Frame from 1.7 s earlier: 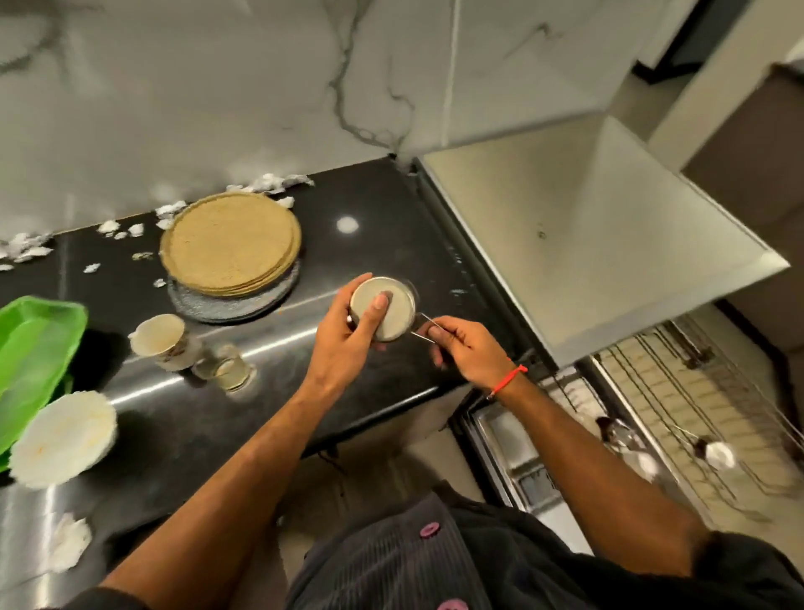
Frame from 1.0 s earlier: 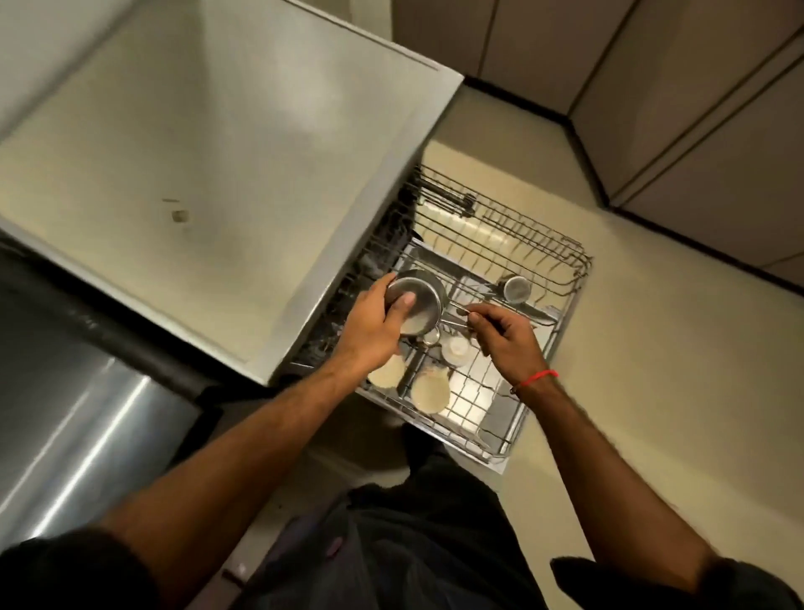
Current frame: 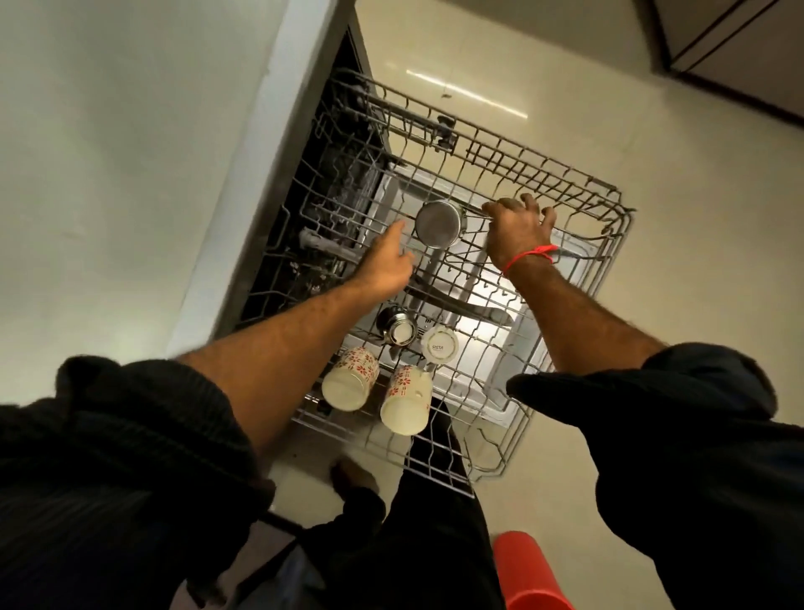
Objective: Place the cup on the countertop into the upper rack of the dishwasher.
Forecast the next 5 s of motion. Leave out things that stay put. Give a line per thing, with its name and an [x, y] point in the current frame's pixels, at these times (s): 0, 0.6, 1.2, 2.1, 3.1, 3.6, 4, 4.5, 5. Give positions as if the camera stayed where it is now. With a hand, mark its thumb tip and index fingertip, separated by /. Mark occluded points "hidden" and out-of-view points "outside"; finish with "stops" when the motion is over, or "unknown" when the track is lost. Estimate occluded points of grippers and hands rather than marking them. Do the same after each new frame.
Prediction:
small clear glass: outside outside outside outside outside [351, 361] [362, 318] stops
left hand: [406, 257]/[401, 217] [225, 460]/[216, 416] outside outside outside [337, 366]/[330, 339] [353, 319]/[352, 314] [323, 343]/[315, 316] outside/[81, 606]
right hand: [497, 234]/[487, 207] [267, 413]/[241, 378] outside outside outside [355, 391]/[352, 339] [372, 345]/[367, 301] [381, 356]/[364, 327] outside

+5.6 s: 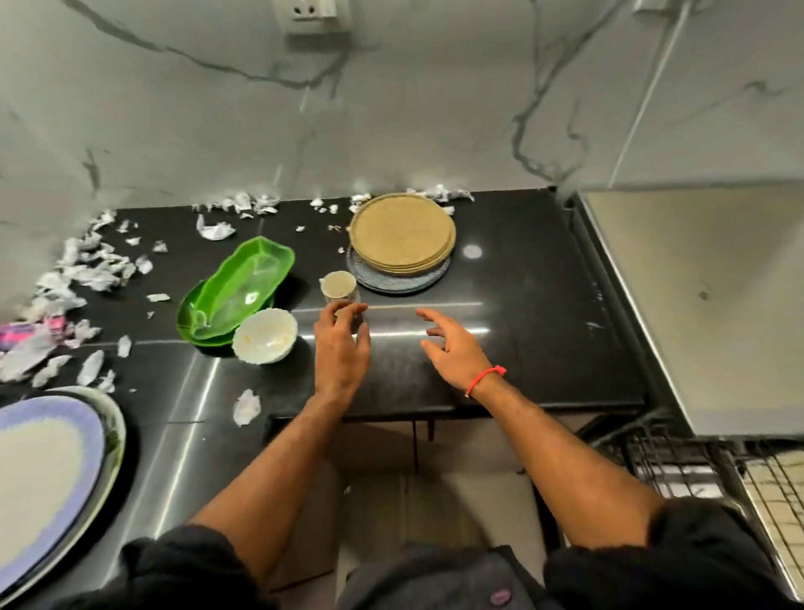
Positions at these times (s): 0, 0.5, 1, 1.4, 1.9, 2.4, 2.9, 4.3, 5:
small white patterned teacup: [338, 288] [345, 296] [496, 350] [727, 442] [771, 486] [721, 471] [729, 471] [720, 479] [720, 479]
left hand: [361, 327]/[360, 308] [353, 308]/[346, 305] [498, 314]/[492, 327] [755, 444]/[733, 427] [797, 480]/[758, 469] [727, 469]/[706, 460] [725, 468]/[707, 463] [574, 438]/[590, 417] [350, 355]/[340, 333]
right hand: [425, 342]/[415, 312] [419, 334]/[408, 310] [494, 364]/[509, 319] [727, 459]/[757, 426] [774, 501]/[798, 486] [721, 482]/[747, 476] [727, 481]/[753, 478] [617, 446]/[613, 413] [392, 357]/[375, 321]

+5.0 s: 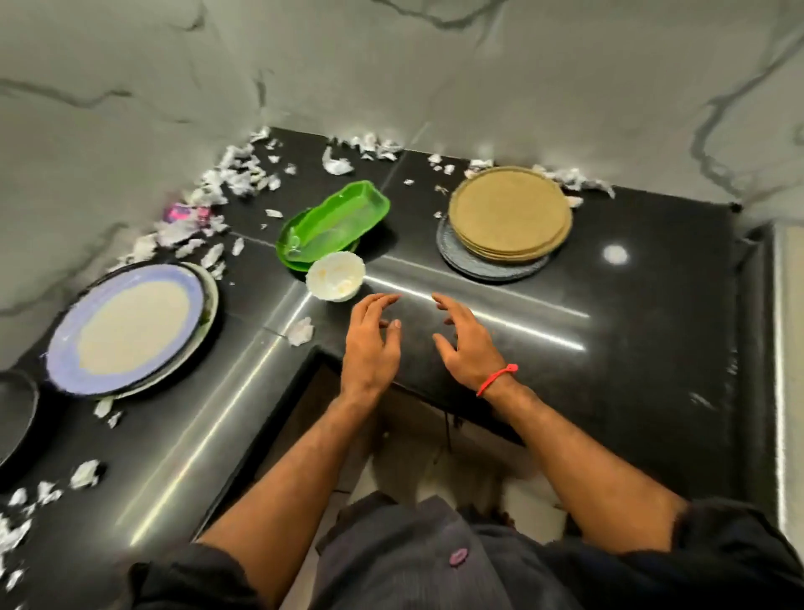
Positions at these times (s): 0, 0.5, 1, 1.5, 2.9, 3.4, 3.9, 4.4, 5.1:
white scalloped bowl: [335, 277] [339, 275] [405, 293] [657, 536] outside outside outside stops
left hand: [393, 323]/[392, 298] [342, 311]/[344, 296] [395, 312]/[405, 302] [635, 504]/[662, 521] outside outside outside outside outside
right hand: [434, 339]/[431, 298] [388, 314]/[387, 276] [430, 352]/[460, 307] [646, 583]/[708, 558] outside outside outside outside outside

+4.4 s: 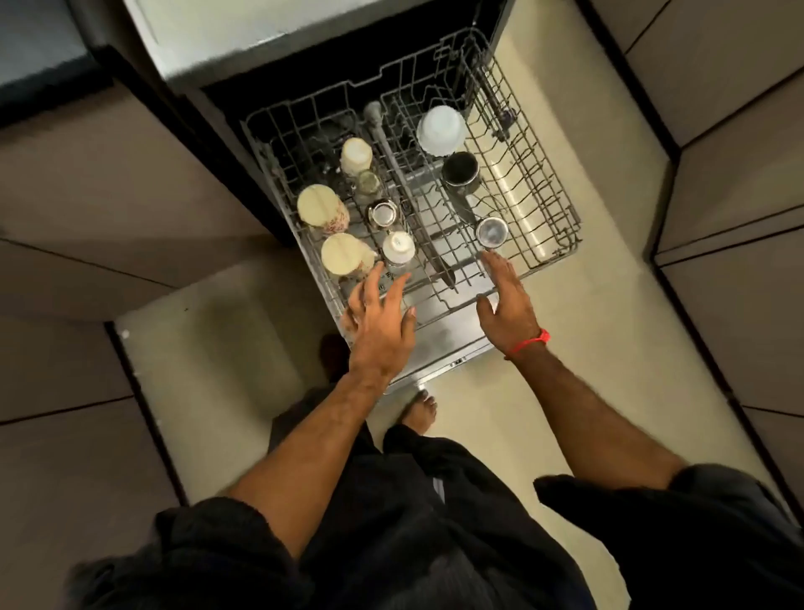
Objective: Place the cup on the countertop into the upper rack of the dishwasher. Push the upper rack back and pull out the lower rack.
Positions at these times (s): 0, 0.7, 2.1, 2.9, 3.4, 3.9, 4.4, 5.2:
upper dishwasher rack: [412, 189] [412, 189] [414, 204] [365, 104] [340, 56] [339, 52] [339, 54] [348, 75]
left hand: [410, 313]/[402, 277] [368, 340]/[350, 299] [424, 299]/[418, 300] [363, 176]/[349, 186] [329, 109]/[294, 148] [323, 107]/[276, 150] [320, 108]/[275, 150] [329, 172]/[331, 183]
right hand: [482, 301]/[483, 258] [467, 315]/[470, 259] [472, 292]/[505, 259] [414, 164]/[430, 156] [373, 102]/[390, 112] [370, 95]/[384, 105] [374, 97]/[387, 111] [399, 140]/[399, 149]

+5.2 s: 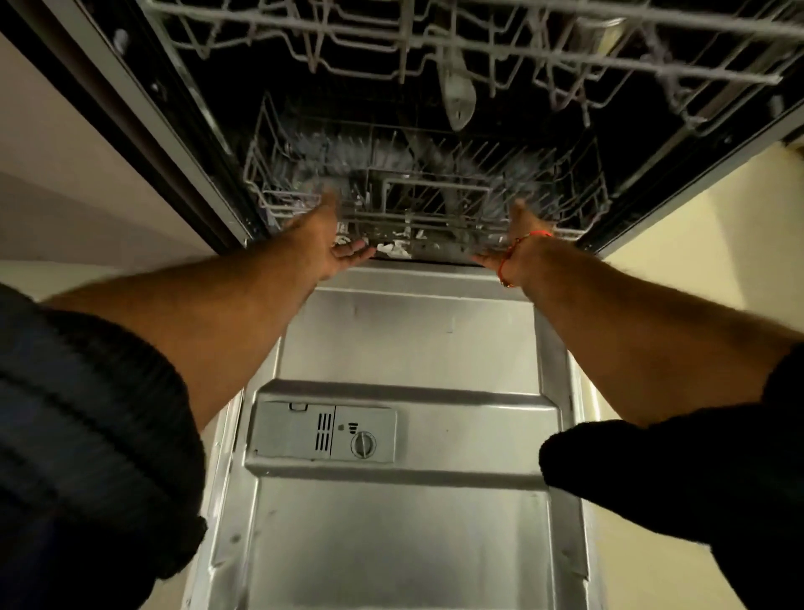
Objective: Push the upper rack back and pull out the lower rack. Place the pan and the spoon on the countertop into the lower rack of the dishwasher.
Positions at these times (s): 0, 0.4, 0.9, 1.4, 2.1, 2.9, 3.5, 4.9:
lower dishwasher rack: [425, 182] [424, 196] [420, 259] [417, 317] [414, 392] [412, 432] [392, 433] [392, 433]
left hand: [338, 187]/[341, 213] [335, 248]/[336, 260] [313, 363]/[327, 371] [295, 486]/[310, 486] outside/[286, 606] outside unknown
right hand: [502, 198]/[492, 218] [496, 259]/[486, 267] [499, 376]/[498, 377] [500, 508]/[501, 493] outside/[509, 600] outside unknown

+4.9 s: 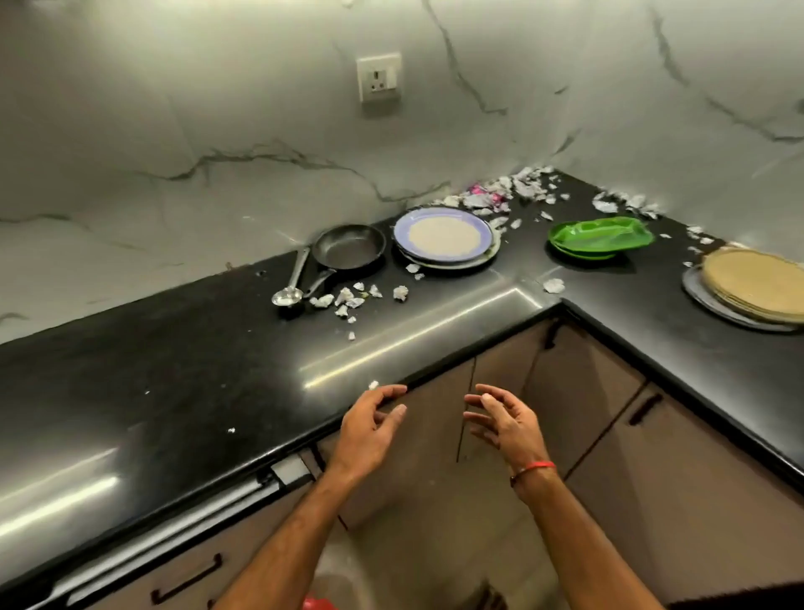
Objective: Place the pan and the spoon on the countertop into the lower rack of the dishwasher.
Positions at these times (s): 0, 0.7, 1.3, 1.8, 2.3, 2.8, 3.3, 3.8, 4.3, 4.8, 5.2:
blue frying pan with black handle: [348, 248] [348, 248] [341, 242] [495, 270] [803, 577] outside outside outside outside outside hidden
left hand: [404, 409]/[407, 391] [319, 292]/[313, 277] [333, 284]/[326, 269] [416, 327]/[437, 311] [623, 521]/[650, 530] outside outside outside outside outside outside/[608, 605]
right hand: [484, 399]/[476, 392] [394, 299]/[389, 294] [410, 301]/[406, 297] [518, 300]/[533, 297] outside outside outside outside outside outside outside

